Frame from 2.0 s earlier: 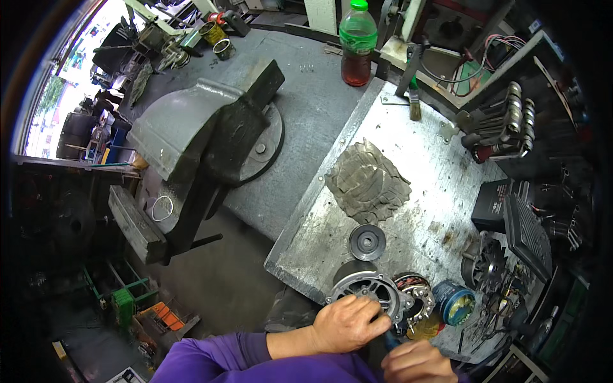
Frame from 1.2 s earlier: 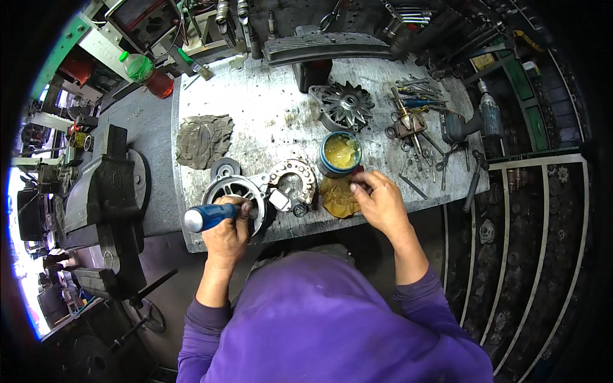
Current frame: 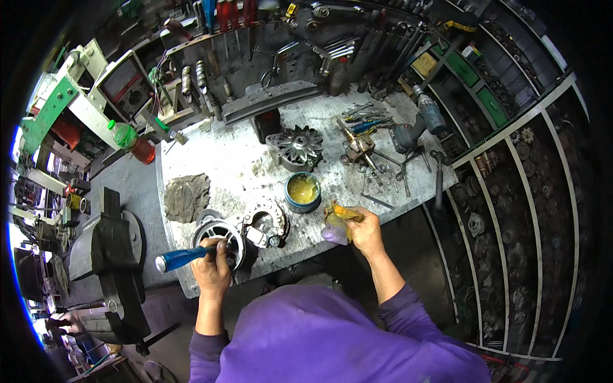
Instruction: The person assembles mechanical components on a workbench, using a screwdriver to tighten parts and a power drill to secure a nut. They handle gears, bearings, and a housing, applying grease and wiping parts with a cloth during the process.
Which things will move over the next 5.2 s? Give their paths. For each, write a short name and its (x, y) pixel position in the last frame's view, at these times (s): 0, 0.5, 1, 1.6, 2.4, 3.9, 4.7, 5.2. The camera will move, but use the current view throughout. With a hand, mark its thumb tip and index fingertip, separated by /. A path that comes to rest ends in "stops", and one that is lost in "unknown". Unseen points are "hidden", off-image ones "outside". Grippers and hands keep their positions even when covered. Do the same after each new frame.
blue-handled screwdriver: (184, 257) (185, 263) (188, 340) outside outside (82, 339) hidden hidden
yellow and red rag: (338, 223) (337, 196) (337, 196) (337, 196) hidden hidden hidden hidden
left hand: (222, 242)/(223, 243) (219, 243)/(221, 243) (198, 312)/(197, 313) (214, 382)/(213, 380) outside (81, 337)/(86, 341) (59, 242)/(59, 243) (68, 172)/(68, 173)
right hand: (345, 222)/(342, 212) (344, 216)/(356, 194) (272, 251)/(268, 239) (232, 355)/(222, 347) (143, 367)/(140, 360) (60, 291)/(61, 285) (48, 220)/(51, 216) (24, 168)/(23, 165)

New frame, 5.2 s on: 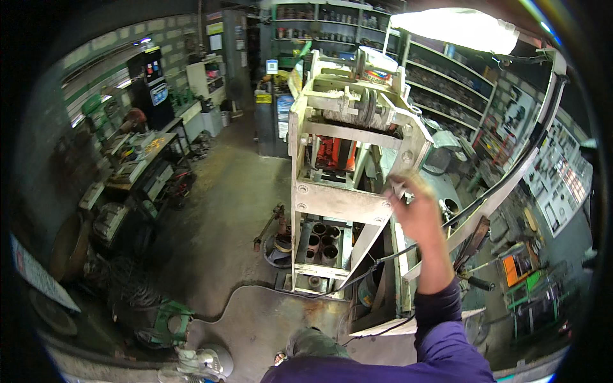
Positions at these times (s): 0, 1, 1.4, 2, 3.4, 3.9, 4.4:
blue-handled screwdriver: hidden (206, 242) (221, 220) (216, 238) (254, 249) (234, 230) (229, 219)
left hand: (222, 350)/(221, 352) (217, 241)/(216, 243) (227, 223)/(227, 225) (221, 242)/(221, 246) (255, 257)/(248, 258) (236, 237)/(232, 242) (235, 225)/(233, 228)
right hand: (387, 191)/(391, 177) (355, 86)/(359, 85) (344, 103)/(345, 104) (336, 109)/(339, 108) (373, 320)/(382, 316) (393, 99)/(414, 92) (398, 87)/(400, 89)

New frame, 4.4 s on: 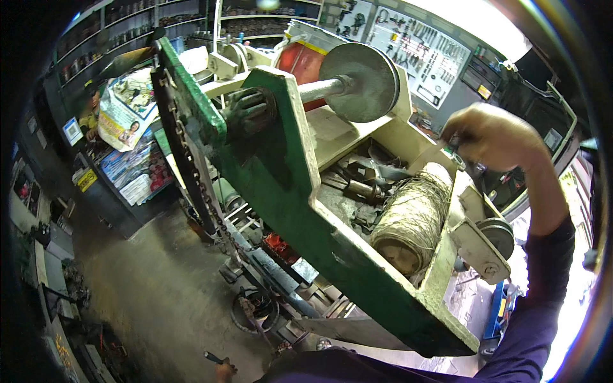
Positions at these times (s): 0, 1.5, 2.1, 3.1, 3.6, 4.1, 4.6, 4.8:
blue-handled screwdriver: (215, 359) (213, 358) (212, 344) (221, 363) (249, 361) (393, 340) (480, 333) (495, 315)
black rubber strip: (391, 172) (480, 209) (457, 188) (410, 151) (459, 275) (466, 320) (468, 341) (484, 324)
left hand: (226, 357)/(228, 361) (228, 352)/(230, 356) (231, 348)/(229, 349) (235, 362)/(233, 363) (260, 364)/(257, 362) (390, 349)/(389, 343) (479, 332)/(476, 333) (494, 314)/(491, 316)
right hand: (467, 150)/(453, 140) (528, 239)/(525, 221) (440, 275)/(433, 265) (460, 126)/(464, 86) (495, 280)/(484, 287) (433, 358)/(427, 359) (479, 336)/(479, 333) (496, 320)/(495, 317)

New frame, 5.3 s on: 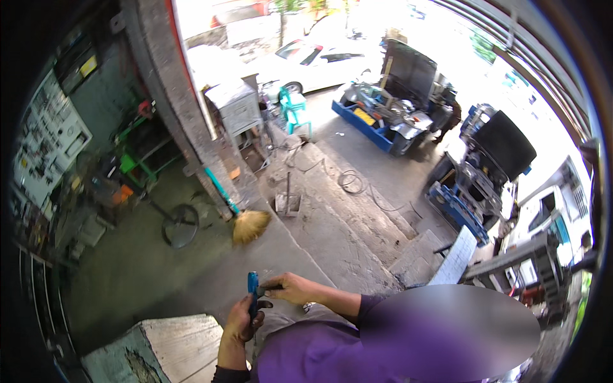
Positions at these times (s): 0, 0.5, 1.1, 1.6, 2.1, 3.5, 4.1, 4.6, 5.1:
blue-handled screwdriver: (253, 289) (179, 249) (98, 245) (74, 280) (59, 283) hidden hidden hidden hidden
black rubber strip: (267, 290) (186, 265) (105, 244) (74, 280) (59, 280) hidden hidden hidden hidden
left hand: (250, 293)/(261, 294) (174, 254)/(184, 252) (98, 246)/(101, 250) (75, 280)/(75, 285) (59, 281)/(59, 287) unknown
right hand: (268, 293)/(261, 288) (190, 254)/(194, 258) (109, 240)/(115, 238) (70, 278)/(74, 277) (56, 277)/(59, 281) unknown

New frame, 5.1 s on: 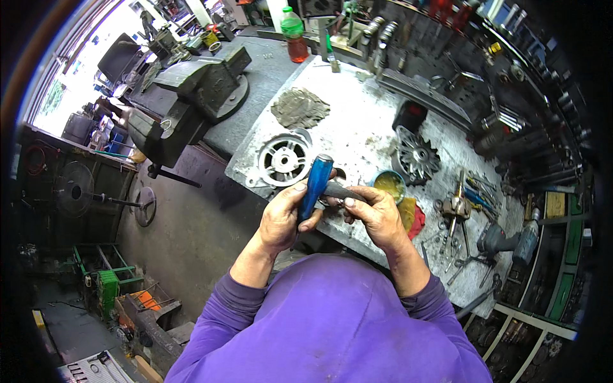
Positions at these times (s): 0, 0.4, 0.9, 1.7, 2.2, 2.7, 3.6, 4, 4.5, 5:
blue-handled screwdriver: (315, 186) (277, 174) (266, 153) (278, 161) (292, 177) (292, 187) (285, 165) (273, 142) (277, 100) (258, 124)
black rubber strip: (340, 192) (297, 187) (280, 172) (290, 169) (292, 138) (291, 143) (288, 153) (290, 122) (301, 73) (257, 97)
left hand: (300, 182)/(330, 173) (272, 185)/(282, 161) (258, 169)/(273, 145) (279, 181)/(274, 144) (270, 171)/(290, 181) (275, 167)/(295, 191) (275, 164)/(286, 133) (286, 146)/(247, 104) (255, 134)/(244, 103) (289, 161)/(285, 146)
right hand: (346, 201)/(338, 193) (293, 193)/(297, 193) (284, 183)/(288, 177) (284, 174)/(290, 174) (289, 130)/(293, 136) (258, 89)/(221, 181) (293, 139)/(268, 142) (302, 88)/(285, 103) (335, 29)/(291, 68) (261, 70)/(258, 104)

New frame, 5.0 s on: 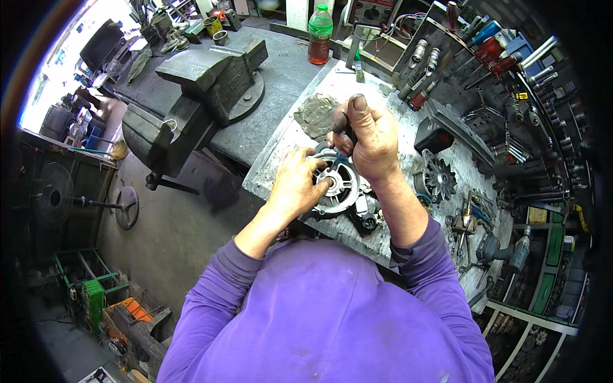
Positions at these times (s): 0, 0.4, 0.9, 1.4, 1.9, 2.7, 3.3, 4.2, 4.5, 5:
blue-handled screwdriver: (341, 156) (340, 156) (329, 158) (349, 157) (345, 160) (356, 164) (371, 173) (359, 166) (358, 174) (363, 169)
black rubber strip: (341, 123) (339, 125) (349, 131) (358, 136) hidden hidden hidden hidden hidden (370, 144)
left hand: (328, 181)/(323, 164) (329, 174)/(328, 164) (333, 174)/(332, 165) (356, 172)/(347, 160) (351, 169)/(351, 158) (356, 182)/(358, 169) (348, 200)/(360, 183) (357, 187)/(344, 153) (361, 191)/(344, 145) (364, 185)/(365, 144)
right hand: (358, 96)/(333, 128) (356, 101)/(334, 131) (327, 131)/(332, 145) (374, 109)/(355, 130) (363, 135)/(357, 148) (382, 136)/(360, 149) (381, 195)/(370, 193) (355, 162)/(355, 169) (357, 157)/(352, 163) (370, 144)/(365, 129)

